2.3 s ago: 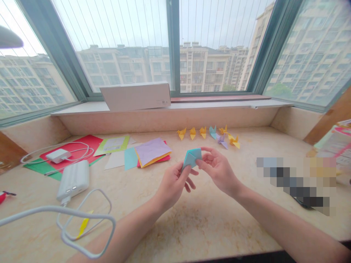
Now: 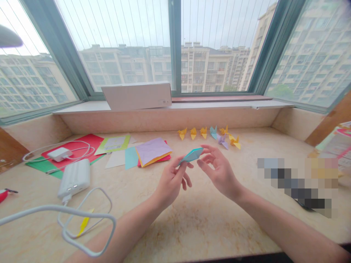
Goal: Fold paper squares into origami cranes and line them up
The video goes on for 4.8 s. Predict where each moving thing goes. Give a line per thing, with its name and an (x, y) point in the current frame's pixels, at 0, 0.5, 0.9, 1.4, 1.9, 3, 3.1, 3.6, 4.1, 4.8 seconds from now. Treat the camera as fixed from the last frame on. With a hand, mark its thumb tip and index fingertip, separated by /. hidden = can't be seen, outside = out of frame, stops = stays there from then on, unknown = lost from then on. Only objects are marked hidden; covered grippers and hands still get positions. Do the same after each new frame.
light blue folded origami paper: (191, 155) (196, 156) (193, 159) (193, 161) (189, 164) (192, 168) (193, 163) (188, 164) (185, 161) (191, 157)
left hand: (189, 162)/(192, 159) (189, 165)/(194, 155) (187, 162)/(187, 162) (192, 164)/(187, 160) (195, 166)/(197, 167) (200, 172)/(197, 168) (198, 169)/(197, 167) (187, 160)/(192, 162) (185, 159)/(189, 160) (187, 160)/(188, 151)
right hand: (199, 161)/(201, 147) (201, 160)/(200, 151) (199, 160)/(195, 152) (196, 162)/(196, 154) (195, 168)/(189, 168) (198, 163)/(194, 164) (199, 162)/(196, 155) (194, 169)/(193, 169) (194, 173)/(187, 172) (196, 168)/(195, 170)

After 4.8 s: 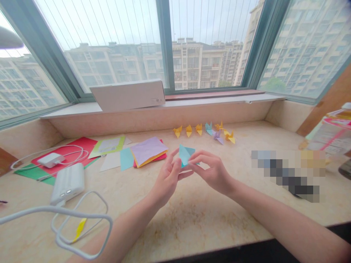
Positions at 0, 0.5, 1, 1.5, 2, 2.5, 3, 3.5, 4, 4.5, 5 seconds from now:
light blue folded origami paper: (185, 155) (189, 158) (194, 160) (192, 170) (191, 166) (188, 166) (190, 167) (193, 176) (182, 165) (189, 173) (186, 166)
left hand: (181, 158)/(182, 149) (188, 163)/(182, 148) (191, 167)/(185, 150) (188, 162)/(195, 163) (191, 165)/(193, 168) (190, 165)/(191, 168) (193, 169)/(192, 169) (192, 167)/(196, 175) (183, 160)/(186, 163) (187, 163)/(186, 157) (180, 156)/(180, 158)
right hand: (191, 165)/(189, 167) (198, 154)/(196, 154) (197, 157)/(196, 149) (192, 160)/(193, 160) (196, 152)/(191, 152) (196, 152)/(188, 159) (195, 152)/(188, 163) (192, 156)/(187, 167) (186, 162)/(181, 157) (186, 169)/(184, 155) (188, 163)/(187, 154)

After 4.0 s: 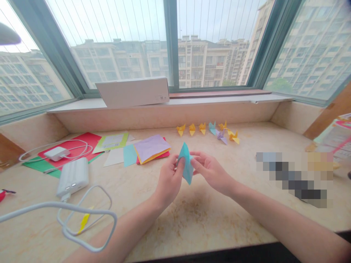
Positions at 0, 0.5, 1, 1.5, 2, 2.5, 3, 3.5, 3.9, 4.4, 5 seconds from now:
light blue folded origami paper: (186, 163) (193, 171) (190, 164) (191, 156) (195, 147) (185, 153) (189, 156) (190, 155) (190, 157) (188, 156) (192, 156)
left hand: (188, 158)/(190, 162) (191, 161)/(191, 156) (184, 154)/(184, 156) (179, 150)/(180, 153) (170, 147)/(178, 153) (186, 156)/(190, 155) (197, 166)/(192, 159) (188, 157)/(194, 163) (192, 160)/(195, 163) stops
right hand: (190, 160)/(185, 155) (190, 167)/(188, 154) (192, 162)/(191, 152) (193, 157)/(192, 153) (201, 151)/(196, 148) (196, 164)/(186, 157) (193, 163)/(193, 160) (198, 162)/(192, 164) (195, 159)/(198, 155) (192, 164)/(192, 156) (200, 154)/(195, 149)

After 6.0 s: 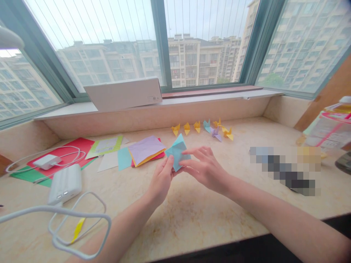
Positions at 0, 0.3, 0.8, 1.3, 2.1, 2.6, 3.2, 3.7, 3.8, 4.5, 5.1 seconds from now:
light blue folded origami paper: (177, 153) (181, 155) (182, 155) (189, 160) (188, 166) (188, 168) (183, 163) (182, 159) (183, 158) (190, 160) (190, 160)
left hand: (176, 155)/(182, 159) (179, 157)/(189, 161) (188, 164)/(190, 160) (191, 169)/(192, 159) (186, 161)/(188, 165) (186, 162)/(186, 167) (182, 158)/(183, 163) (170, 151)/(180, 160) (171, 152)/(177, 160) (180, 162)/(181, 173) (179, 158)/(181, 171)
right hand: (186, 167)/(181, 166) (190, 163)/(185, 164) (193, 161)/(187, 161) (193, 157)/(190, 156) (191, 157)/(188, 155) (189, 156)/(184, 151) (186, 164)/(182, 158) (190, 163)/(180, 162) (191, 164)/(182, 163) (191, 166)/(184, 156) (193, 154)/(189, 157)

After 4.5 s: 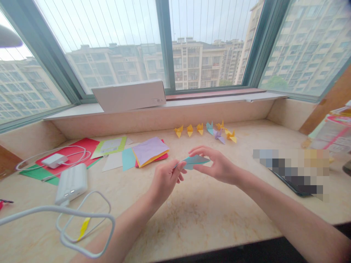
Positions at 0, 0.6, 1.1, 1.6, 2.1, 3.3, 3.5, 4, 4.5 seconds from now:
light blue folded origami paper: (194, 161) (194, 161) (192, 158) (193, 149) (180, 153) (185, 162) (185, 164) stops
left hand: (184, 163)/(185, 175) (183, 159)/(185, 172) (179, 155)/(181, 165) (181, 154)/(183, 160) (184, 158)/(190, 158) (193, 166)/(192, 162) (194, 167)/(195, 165) (187, 162)/(194, 162) (186, 160)/(196, 164)
right hand: (195, 167)/(189, 158) (197, 155)/(193, 159) (196, 158)/(197, 162) (198, 153)/(193, 151) (191, 172)/(181, 163) (192, 161)/(190, 159) (194, 161)/(191, 160) (194, 166)/(184, 164) (193, 160)/(189, 156)

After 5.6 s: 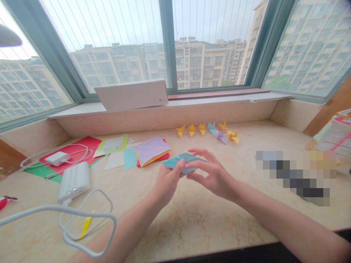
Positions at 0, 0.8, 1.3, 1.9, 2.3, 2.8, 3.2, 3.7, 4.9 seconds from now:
light blue folded origami paper: (184, 162) (185, 163) (184, 164) (187, 163) (189, 157) (186, 160) stops
left hand: (186, 160)/(192, 160) (188, 161)/(194, 159) (188, 162)/(194, 160) (193, 169)/(198, 163) (191, 163)/(197, 159) (192, 162)/(196, 161) (191, 160)/(195, 162) (192, 162)/(197, 162) (180, 159)/(195, 162)
right hand: (191, 174)/(186, 169) (193, 169)/(190, 164) (192, 169)/(192, 172) (193, 167)/(194, 170) (200, 157)/(194, 152) (194, 162)/(189, 160) (194, 164)/(188, 162) (194, 164)/(190, 159) (194, 168)/(188, 168)

